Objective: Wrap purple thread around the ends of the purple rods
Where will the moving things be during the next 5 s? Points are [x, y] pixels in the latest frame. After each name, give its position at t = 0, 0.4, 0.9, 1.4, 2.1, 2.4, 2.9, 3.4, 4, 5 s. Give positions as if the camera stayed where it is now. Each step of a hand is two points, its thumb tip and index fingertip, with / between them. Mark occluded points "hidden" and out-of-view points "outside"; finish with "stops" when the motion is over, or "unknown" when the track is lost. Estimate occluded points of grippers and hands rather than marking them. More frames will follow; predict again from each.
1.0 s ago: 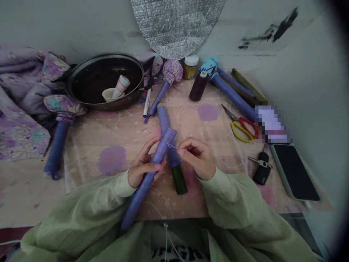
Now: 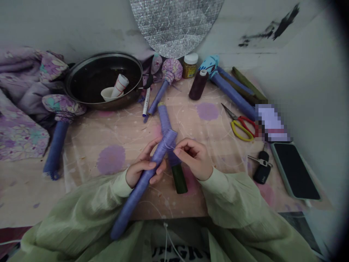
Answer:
fully wrapped purple rod: [146, 182] [142, 185] [138, 185] [140, 183] [155, 181] [157, 178] [153, 172] [152, 172] [148, 176] [150, 175]
left hand: [157, 163]/[163, 135] [154, 161]/[167, 139] [152, 160]/[169, 146] [152, 160]/[167, 156] [166, 172]/[170, 166] [172, 173]/[166, 156] [166, 164]/[164, 150] [165, 161]/[161, 146] [159, 156]/[165, 148] [159, 158]/[172, 155]
right hand: [173, 150]/[176, 153] [173, 150]/[175, 153] [172, 151]/[175, 155] [171, 151]/[174, 155] [173, 153]/[168, 148] [173, 148]/[173, 145] [175, 146]/[173, 142] [178, 144]/[180, 149] [177, 145]/[178, 148] [176, 146]/[179, 151]

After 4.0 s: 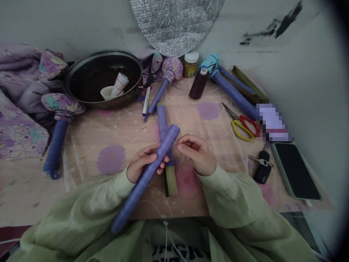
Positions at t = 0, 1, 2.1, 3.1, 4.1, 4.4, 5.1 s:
left hand: [159, 156]/[165, 148] [159, 158]/[172, 155] [159, 161]/[167, 151] [158, 155]/[167, 154] [156, 155]/[161, 163] [158, 159]/[160, 159] [157, 158]/[167, 155]

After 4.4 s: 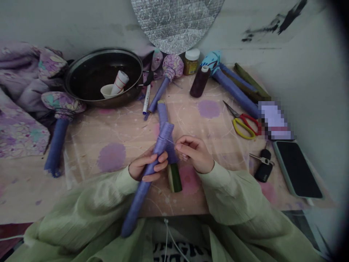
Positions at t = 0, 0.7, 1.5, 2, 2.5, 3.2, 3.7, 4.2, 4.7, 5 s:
fully wrapped purple rod: [148, 176] [151, 174] [155, 172] [155, 172] [155, 172] [152, 174] [148, 178] [150, 176] [154, 175] [150, 178]
left hand: [159, 157]/[160, 158] [158, 156]/[168, 154] [164, 157]/[164, 145] [163, 158]/[165, 145] [161, 155]/[169, 155] [161, 154]/[168, 151] [160, 152]/[169, 155] [162, 158]/[170, 153] [161, 156]/[169, 154] [161, 154]/[166, 154]

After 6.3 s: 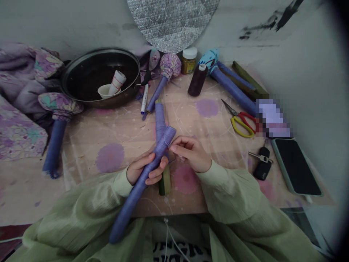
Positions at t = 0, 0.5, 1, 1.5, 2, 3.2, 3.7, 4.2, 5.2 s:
fully wrapped purple rod: [143, 181] [144, 181] [145, 179] [143, 182] [145, 183] [151, 170] [151, 169] [151, 169] [142, 176]
purple thread strand: [168, 146] [168, 146] [169, 147] [169, 147] [170, 152] [175, 142] stops
left hand: [157, 155]/[164, 158] [157, 156]/[167, 154] [154, 153]/[166, 155] [154, 153]/[164, 157] [154, 157]/[167, 168] [161, 157]/[166, 154] [163, 159]/[162, 154] [164, 160]/[159, 156] [156, 151]/[168, 151]
right hand: [170, 147]/[173, 151] [170, 147]/[174, 151] [169, 148]/[173, 152] [170, 146]/[173, 151] [169, 152]/[164, 151] [178, 144]/[178, 147] [179, 143]/[180, 146] [180, 142]/[181, 146] [176, 142]/[177, 145]

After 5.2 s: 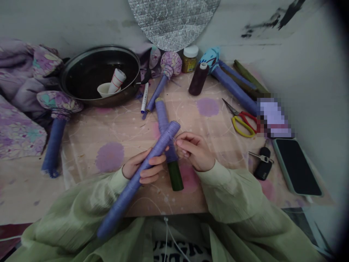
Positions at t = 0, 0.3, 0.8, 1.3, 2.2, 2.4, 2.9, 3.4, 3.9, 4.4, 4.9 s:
fully wrapped purple rod: [142, 176] [141, 176] [145, 174] [146, 174] [146, 174] [145, 174] [148, 173] [150, 172] [147, 173] [157, 174] [150, 174]
purple thread strand: [174, 140] [173, 141] [174, 141] [175, 142] [176, 141] [174, 141] [173, 141] [176, 141] [175, 142] [175, 150] [175, 142]
left hand: [156, 150]/[168, 150] [152, 156]/[162, 154] [156, 157]/[166, 149] [157, 156]/[166, 155] [156, 154]/[162, 152] [154, 154]/[160, 156] [157, 160]/[166, 155] [158, 154]/[167, 151] [156, 157]/[162, 158] [159, 159]/[166, 172] [159, 159]/[167, 150]
right hand: [176, 141]/[177, 144] [175, 142]/[176, 146] [176, 142]/[177, 146] [176, 142]/[177, 145] [177, 143]/[180, 147] [176, 143]/[179, 147] [175, 143]/[177, 147] [177, 141]/[178, 145] [174, 142]/[178, 145] [174, 150]/[171, 148] [177, 139]/[176, 145]

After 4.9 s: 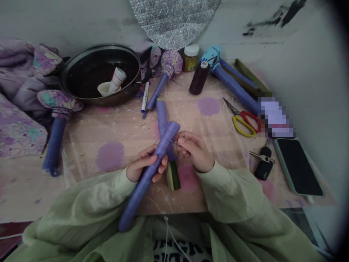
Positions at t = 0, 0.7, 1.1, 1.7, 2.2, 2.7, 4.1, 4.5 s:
fully wrapped purple rod: [151, 173] [151, 170] [149, 173] [147, 175] [144, 176] [147, 176] [143, 176] [146, 175]
purple thread strand: [175, 141] [174, 140] [174, 143] [172, 146] [171, 146] [171, 152] [172, 145] [171, 145]
left hand: [160, 158]/[167, 149] [162, 157]/[164, 148] [157, 158]/[167, 149] [155, 156]/[169, 154] [154, 155]/[169, 156] [159, 158]/[173, 165] [153, 153]/[166, 152] [156, 157]/[166, 152]
right hand: [177, 138]/[176, 144] [176, 142]/[180, 148] [176, 143]/[179, 149] [172, 147]/[174, 152] [170, 147]/[174, 153] [171, 153]/[171, 151] [173, 145]/[174, 151] [171, 146]/[173, 150]

